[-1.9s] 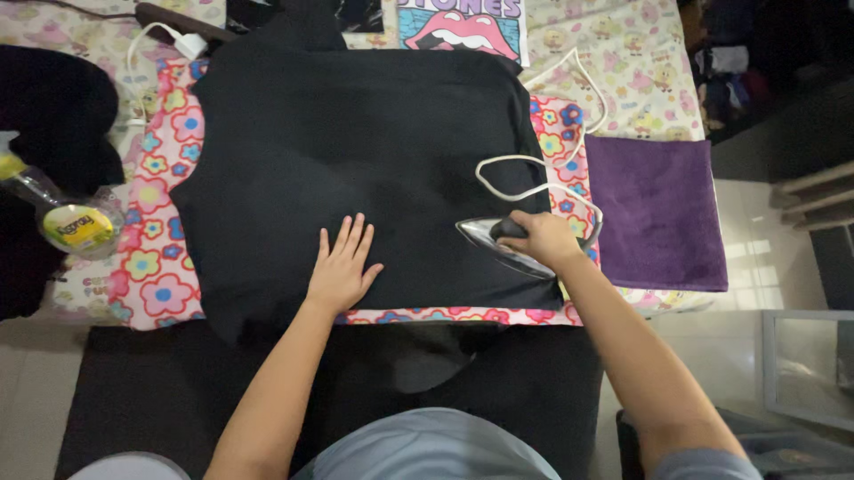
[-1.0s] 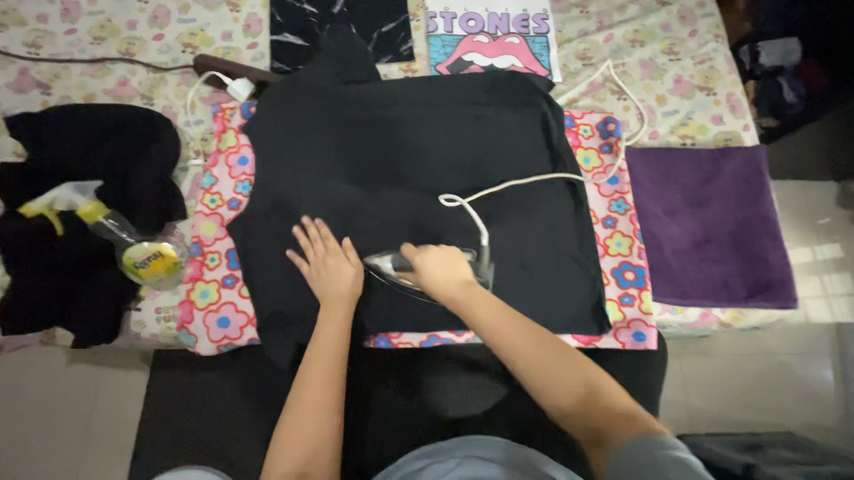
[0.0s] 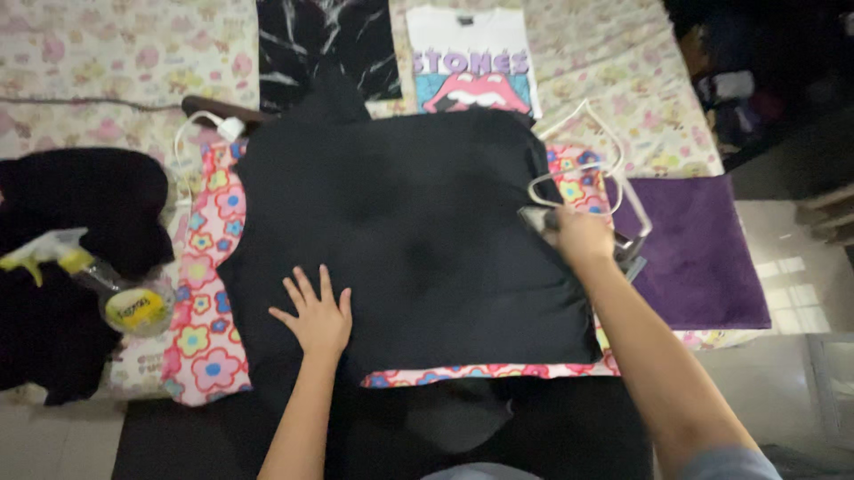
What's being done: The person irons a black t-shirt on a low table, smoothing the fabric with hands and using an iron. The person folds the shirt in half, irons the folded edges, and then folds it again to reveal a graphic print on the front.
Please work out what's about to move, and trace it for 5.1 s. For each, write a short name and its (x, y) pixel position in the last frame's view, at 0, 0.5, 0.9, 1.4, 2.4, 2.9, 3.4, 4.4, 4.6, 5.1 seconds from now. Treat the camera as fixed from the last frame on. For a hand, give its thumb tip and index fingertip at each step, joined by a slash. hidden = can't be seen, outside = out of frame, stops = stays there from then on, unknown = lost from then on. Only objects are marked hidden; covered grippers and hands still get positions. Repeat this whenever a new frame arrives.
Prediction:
clothes iron with white cord: (574, 236) (459, 305) (580, 287) (520, 309) (480, 306) (459, 209) (450, 235) (382, 235) (359, 269) (339, 188)
left hand: (347, 292)/(319, 269) (407, 292)/(377, 261) (414, 299)/(391, 266) (409, 301)/(388, 268) (399, 290)/(373, 262) (401, 285)/(372, 254) (362, 273)/(332, 247) (269, 267)/(243, 251) (231, 261)/(223, 265) (226, 260)/(224, 266)
right hand: (542, 232)/(558, 221) (438, 299)/(459, 289) (564, 261)/(588, 268) (503, 320)/(515, 300) (463, 320)/(475, 301) (440, 210)/(454, 196) (441, 237)/(447, 218) (373, 243)/(375, 226) (350, 290)/(356, 269) (316, 187)/(332, 171)

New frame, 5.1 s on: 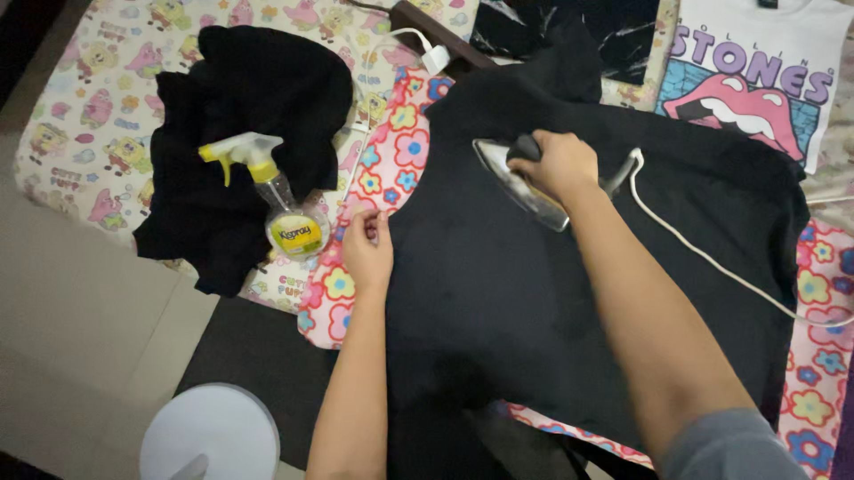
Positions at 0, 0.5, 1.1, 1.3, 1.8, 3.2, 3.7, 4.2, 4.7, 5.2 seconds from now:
clothes iron with white cord: (534, 177) (477, 224) (488, 239) (523, 278) (459, 244) (471, 203) (531, 240) (554, 396) (495, 280) (464, 269)
plain black t-shirt: (584, 267) (580, 255) (580, 253) (583, 249) (580, 260) (586, 271) stops
left hand: (383, 212)/(377, 215) (379, 216)/(376, 214) (380, 217)/(372, 210) (377, 216)/(370, 209) (376, 215)/(367, 209) (410, 245)/(374, 213) (410, 298)/(387, 261) (454, 304)/(429, 259) (390, 307)/(364, 271) (387, 308)/(370, 266)
right hand: (509, 167)/(532, 153) (458, 211)/(489, 204) (469, 228)/(500, 217) (499, 262)/(536, 262) (437, 229)/(463, 216) (445, 189)/(473, 176) (510, 230)/(535, 213) (538, 399)/(552, 373) (472, 279)/(485, 253) (442, 266)/(464, 250)

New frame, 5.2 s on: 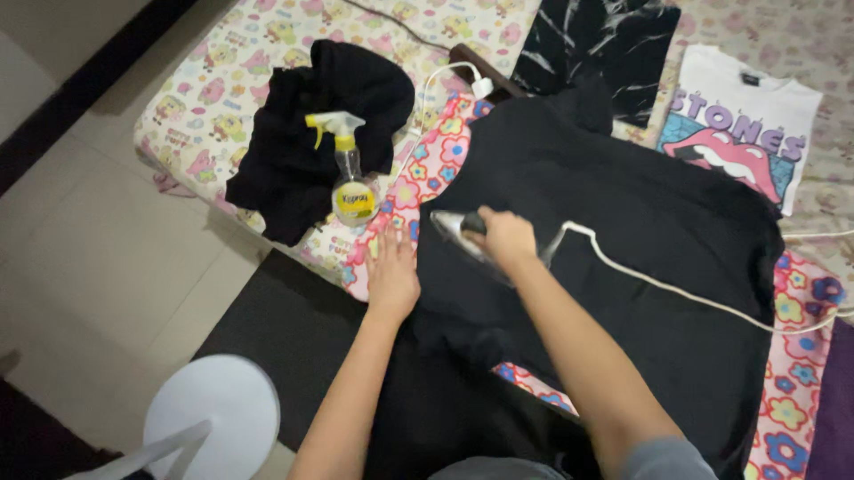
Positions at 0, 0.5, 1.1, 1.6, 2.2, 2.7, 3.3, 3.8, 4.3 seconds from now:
clothes iron with white cord: (480, 240) (529, 323) (549, 282) (607, 248) (718, 340) (584, 298) (793, 396) outside outside
left hand: (410, 266)/(403, 226) (498, 253)/(484, 219) (478, 248)/(460, 214) (478, 258)/(466, 223) (481, 242)/(464, 214) (534, 283)/(521, 245) (548, 290)/(541, 250) (699, 317)/(705, 269) (682, 326)/(688, 280)
right hand: (462, 234)/(482, 225) (508, 324)/(528, 310) (535, 274)/(555, 268) (608, 227)/(628, 231) (713, 321)/(736, 315) (575, 280)/(598, 281) (787, 365)/(823, 370) outside outside

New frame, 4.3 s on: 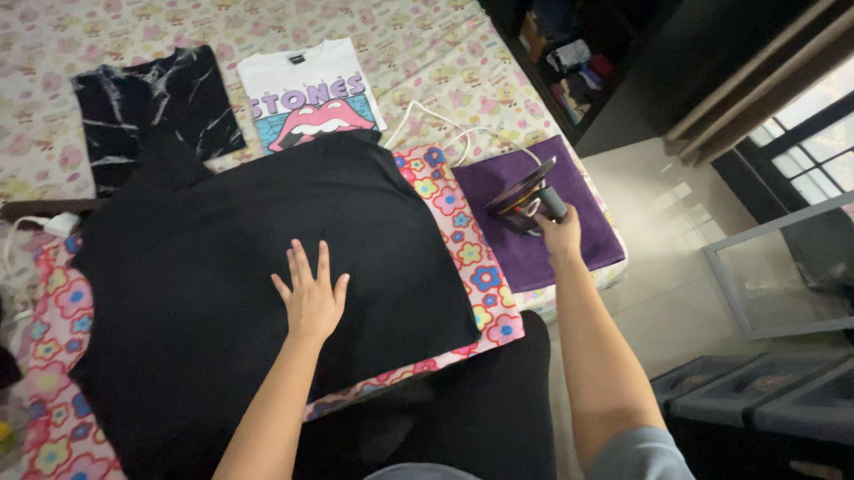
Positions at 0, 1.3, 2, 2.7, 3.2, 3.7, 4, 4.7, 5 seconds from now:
plain black t-shirt: (267, 287) (281, 287) (255, 280) (242, 256) (260, 249) (259, 249) (261, 246) (256, 255) (255, 258)
left hand: (346, 276)/(321, 243) (142, 437)/(147, 433) (120, 449)/(93, 436) (41, 380)/(49, 365) (103, 346)/(82, 352) (86, 398)/(82, 400) (90, 402)/(85, 408) (86, 416)/(83, 428) (87, 424)/(80, 434)
right hand: (536, 216)/(552, 202) (446, 308)/(470, 290) (452, 304)/(450, 285) (434, 236)/(430, 233) (422, 235)/(429, 236) (438, 247)/(451, 245) (443, 249)/(450, 243) (454, 252)/(462, 239) (458, 266)/(467, 254)

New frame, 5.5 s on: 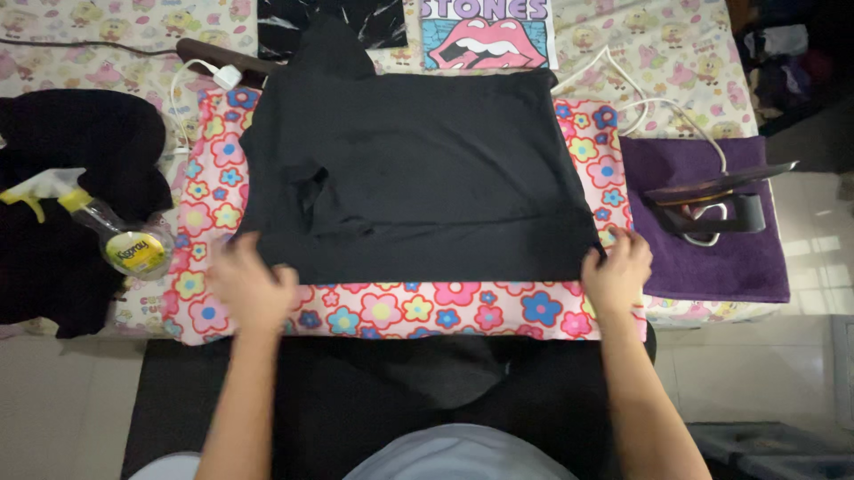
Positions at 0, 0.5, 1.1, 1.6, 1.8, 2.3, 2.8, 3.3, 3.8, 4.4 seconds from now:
clothes iron with white cord: (711, 204) (711, 204) (708, 208) (448, 259) (426, 248) (429, 255) (549, 248) (506, 273) (330, 264) (308, 264)
left hand: (280, 269)/(251, 239) (420, 270)/(411, 232) (379, 290)/(363, 252) (358, 271)/(330, 241) (356, 274)/(330, 243) (356, 275)/(332, 242) (435, 273)/(409, 233) (329, 258)/(321, 242) (258, 270)/(242, 269) (251, 275)/(232, 272)
right hand: (596, 253)/(613, 231) (522, 260)/(553, 223) (719, 215)/(741, 213) (432, 267)/(447, 245) (403, 248)/(422, 233) (406, 254)/(425, 236) (528, 249)/(545, 234) (484, 273)/(496, 246) (304, 270)/(322, 249) (278, 262)/(292, 239)

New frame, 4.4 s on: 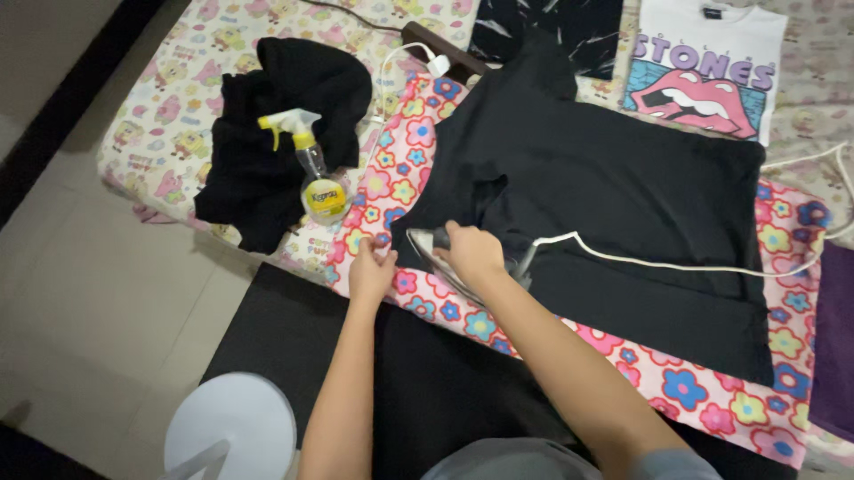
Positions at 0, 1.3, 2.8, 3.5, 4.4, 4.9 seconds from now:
clothes iron with white cord: (460, 264) (664, 318) stops
plain black t-shirt: (590, 224) (569, 217) (562, 209) (561, 217) (569, 205) (566, 215)
left hand: (395, 254)/(379, 245) (484, 252)/(469, 217) (510, 225)/(503, 184) (516, 255)/(510, 218) (476, 170)/(471, 149) (529, 234)/(502, 180)
right hand: (434, 253)/(452, 235) (547, 218)/(550, 209) (522, 247)/(530, 215) (514, 212)/(532, 208) (534, 210)/(529, 193) (541, 220)/(545, 214)

